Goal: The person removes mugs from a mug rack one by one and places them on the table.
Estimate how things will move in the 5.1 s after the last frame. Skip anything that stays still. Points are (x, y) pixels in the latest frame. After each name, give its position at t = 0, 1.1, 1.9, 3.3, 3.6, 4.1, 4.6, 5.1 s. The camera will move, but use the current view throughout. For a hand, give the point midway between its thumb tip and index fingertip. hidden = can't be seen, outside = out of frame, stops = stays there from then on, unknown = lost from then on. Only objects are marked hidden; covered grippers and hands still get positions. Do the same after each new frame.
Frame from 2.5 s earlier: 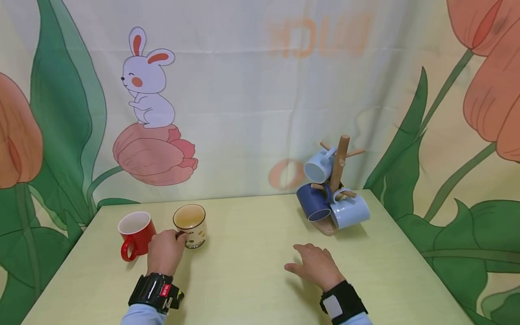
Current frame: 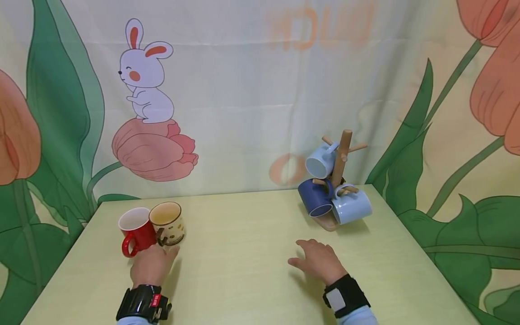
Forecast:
light blue mug: (321, 162) (321, 162) (321, 162) (319, 163) (319, 164) (320, 169) stops
left hand: (177, 248) (217, 243) (219, 247) (221, 251) stops
right hand: (284, 242) (323, 171) (327, 163) (330, 161) (331, 161) (335, 155) stops

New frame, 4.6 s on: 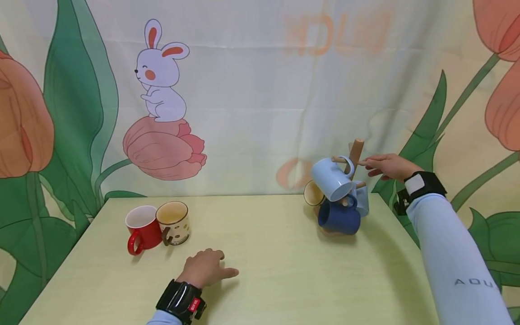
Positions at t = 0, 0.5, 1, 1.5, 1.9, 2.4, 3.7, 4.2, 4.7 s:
light blue mug: (331, 178) (330, 178) (330, 178) (324, 176) (323, 177) (321, 175) (335, 181) (345, 182) (350, 182)
wooden mug rack: (349, 178) (350, 178) (351, 179) (354, 164) stops
cream polka-dot mug: (314, 194) (314, 194) (314, 194) (314, 194) (314, 194) (314, 194) (320, 203) (326, 204) (331, 206)
right hand: (348, 162) (347, 161) (331, 158) (322, 164) (325, 164) (325, 166) (332, 167) (336, 167) (341, 168)

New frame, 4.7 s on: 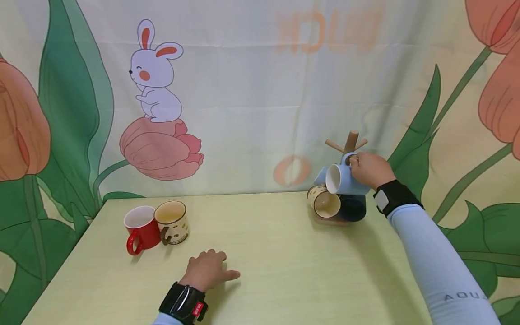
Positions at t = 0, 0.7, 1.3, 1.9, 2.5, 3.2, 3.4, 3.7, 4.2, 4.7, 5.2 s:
light blue mug: (346, 179) (344, 178) (343, 177) (343, 178) (347, 178) (351, 186) (346, 196) (330, 209) (306, 228) (277, 255) (267, 280)
left hand: (230, 257) (231, 257) (229, 258) (229, 258) (231, 258) (232, 259) (232, 259) (232, 258) (232, 257) (239, 249) (247, 261)
right hand: (337, 164) (333, 173) (329, 183) (328, 179) (332, 180) (337, 188) (332, 196) (318, 207) (295, 217) (268, 238) (259, 260)

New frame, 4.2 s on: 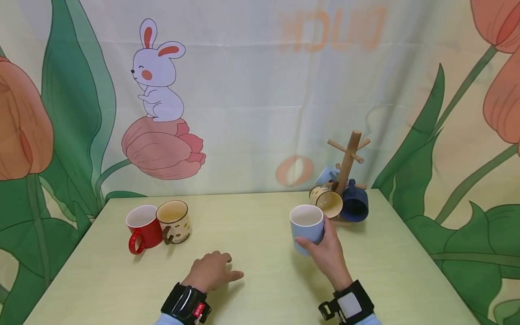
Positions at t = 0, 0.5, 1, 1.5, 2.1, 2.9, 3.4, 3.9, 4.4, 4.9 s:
light blue mug: (308, 228) (278, 256) (269, 280) (270, 283) (271, 277) (258, 256) (242, 238) (223, 224) (209, 220) (204, 218)
left hand: (234, 257) (240, 249) (248, 261) (247, 271) (247, 270) (240, 256) (229, 242) (216, 230) (205, 224) (202, 222)
right hand: (297, 218) (270, 238) (261, 260) (263, 260) (268, 251) (277, 246) (281, 251) stops

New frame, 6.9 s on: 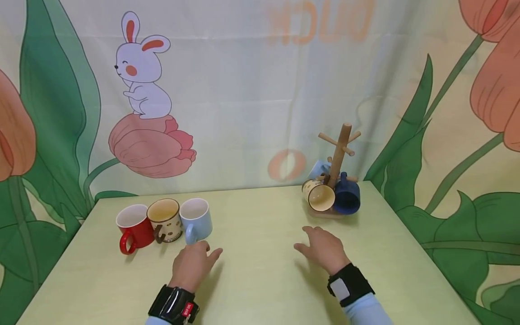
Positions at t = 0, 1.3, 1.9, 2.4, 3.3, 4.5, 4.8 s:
cream polka-dot mug: (318, 195) (318, 195) (311, 196) (314, 198) (320, 202) (337, 207) (337, 207)
left hand: (214, 242) (228, 240) (226, 243) (227, 245) stops
right hand: (290, 230) (307, 181) (309, 186) (313, 188) (317, 190) (332, 191) (332, 191)

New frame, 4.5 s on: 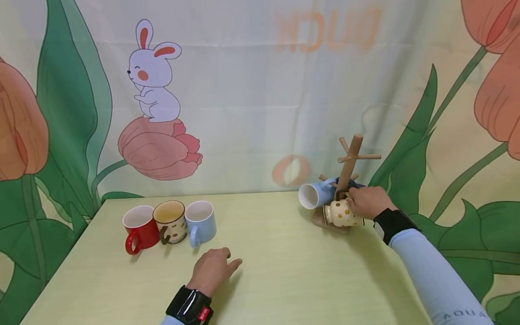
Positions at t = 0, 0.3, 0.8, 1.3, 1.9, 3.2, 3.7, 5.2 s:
cream polka-dot mug: (341, 212) (341, 212) (341, 212) (344, 212) (344, 213) (343, 213) (349, 214) (334, 220)
right hand: (336, 197) (336, 197) (342, 200) (340, 210) (336, 207) (335, 205) (340, 205) (324, 208)

